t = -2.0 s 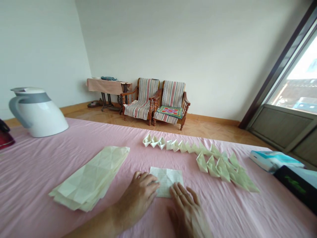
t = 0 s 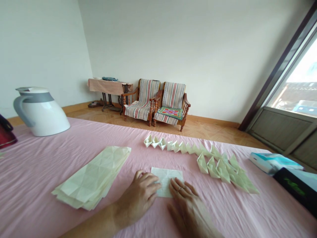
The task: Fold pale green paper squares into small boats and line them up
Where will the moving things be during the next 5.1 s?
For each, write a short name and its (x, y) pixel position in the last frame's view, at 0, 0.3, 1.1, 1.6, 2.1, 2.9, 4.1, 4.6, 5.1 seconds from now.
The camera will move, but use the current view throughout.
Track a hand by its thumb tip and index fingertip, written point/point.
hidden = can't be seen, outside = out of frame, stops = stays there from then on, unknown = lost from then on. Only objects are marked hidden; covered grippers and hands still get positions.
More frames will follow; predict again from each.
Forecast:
pale green paper sheet: (167, 182) (167, 183) (168, 188) (171, 195) (168, 194) (168, 190) stops
left hand: (157, 193)/(165, 191) (160, 197)/(162, 198) (161, 203)/(160, 208) (153, 196)/(158, 203) (153, 202)/(155, 206) (153, 196)/(161, 190) (156, 196)/(163, 198) (156, 196)/(165, 193) (157, 196)/(164, 194)
right hand: (173, 201)/(168, 185) (186, 206)/(177, 183) (174, 208)/(168, 217) (190, 201)/(178, 191) (178, 204)/(176, 210) (178, 192)/(181, 202) (179, 191)/(179, 199) (178, 191)/(180, 200) (181, 194)/(175, 185)

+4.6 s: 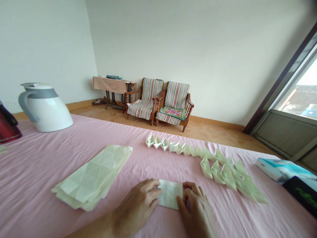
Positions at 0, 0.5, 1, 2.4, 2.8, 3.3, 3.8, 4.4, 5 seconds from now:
pale green paper sheet: (170, 194) (169, 195) (171, 192) (171, 194) (172, 195) (172, 196) (174, 197) (175, 201) (177, 203)
left hand: (157, 199)/(167, 196) (158, 199)/(165, 197) (158, 198)/(165, 195) (157, 196)/(157, 195) (160, 205)/(162, 197) (163, 215)/(164, 220) (165, 219)/(164, 225) (167, 221)/(168, 224) (168, 227)/(175, 229)
right hand: (180, 195)/(182, 205) (183, 199)/(178, 189) (161, 226)/(160, 204) (186, 204)/(183, 199) (187, 205)/(185, 185) (192, 210)/(180, 187) (185, 217)/(176, 222) (195, 219)/(183, 217) (202, 221)/(186, 216)

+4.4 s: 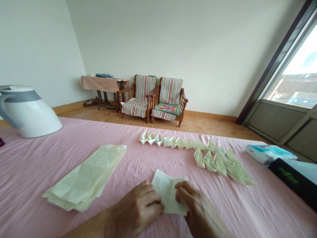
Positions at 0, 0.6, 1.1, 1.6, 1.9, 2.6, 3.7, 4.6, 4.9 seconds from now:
left hand: (162, 212)/(163, 215) (163, 217)/(170, 219) (162, 224)/(168, 224) (163, 222)/(168, 223) (162, 224)/(165, 226) (164, 222)/(168, 224) (164, 222)/(173, 220) (164, 222)/(170, 224) (164, 221)/(173, 223)
right hand: (189, 207)/(177, 206) (196, 207)/(181, 206) (184, 198)/(187, 202) (183, 193)/(185, 198) (183, 193)/(185, 197) (182, 191)/(185, 197) (183, 189)/(185, 197) (177, 220)/(170, 205) (174, 215)/(174, 197)

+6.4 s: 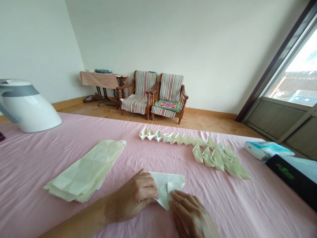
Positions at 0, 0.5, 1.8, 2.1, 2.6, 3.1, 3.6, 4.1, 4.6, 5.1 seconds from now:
left hand: (158, 198)/(160, 205) (161, 195)/(155, 197) (162, 190)/(162, 184) (166, 187)/(161, 195) (164, 201)/(161, 198) (166, 200)/(163, 197) (164, 201)/(163, 195) (163, 201)/(163, 195) (164, 202)/(164, 195) (158, 188)/(161, 190)
right hand: (179, 208)/(169, 204) (178, 209)/(167, 208) (173, 210)/(164, 202) (172, 210)/(163, 201) (180, 213)/(169, 211) (182, 212)/(170, 212) (185, 215)/(165, 201) (181, 215)/(166, 206) (179, 215)/(164, 204) (175, 215)/(164, 207)

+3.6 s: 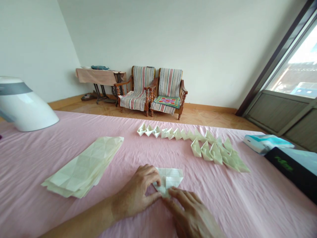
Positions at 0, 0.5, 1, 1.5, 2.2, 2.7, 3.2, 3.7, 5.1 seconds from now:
left hand: (162, 195)/(160, 189) (161, 195)/(160, 190) (162, 196)/(161, 189) (155, 183)/(158, 184) (159, 202)/(171, 200) (159, 207)/(166, 205) (158, 207)/(168, 205) (160, 210)/(168, 206) (160, 204)/(172, 201)
right hand: (182, 208)/(162, 196) (178, 208)/(163, 200) (177, 208)/(161, 198) (172, 208)/(162, 201) (178, 207)/(161, 200) (184, 191)/(175, 182) (175, 184)/(179, 187) (174, 182)/(178, 185) (174, 183)/(175, 185)

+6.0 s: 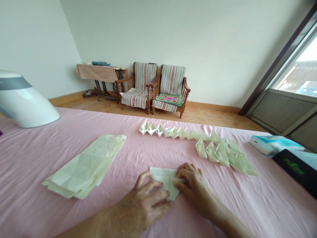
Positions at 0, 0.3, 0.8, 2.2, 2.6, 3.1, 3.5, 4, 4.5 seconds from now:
left hand: (166, 213)/(177, 207) (166, 213)/(177, 204) (160, 209)/(178, 210) (158, 209)/(172, 211) (156, 208)/(173, 210) (149, 206)/(174, 200) (145, 206)/(170, 196) (150, 208)/(174, 202) (159, 209)/(175, 208)
right hand: (177, 183)/(179, 186) (177, 182)/(177, 185) (176, 181)/(177, 184) (188, 206)/(177, 191) (190, 192)/(185, 176) (178, 210)/(169, 189) (173, 223)/(166, 197) (180, 229)/(169, 221) (183, 199)/(175, 185)

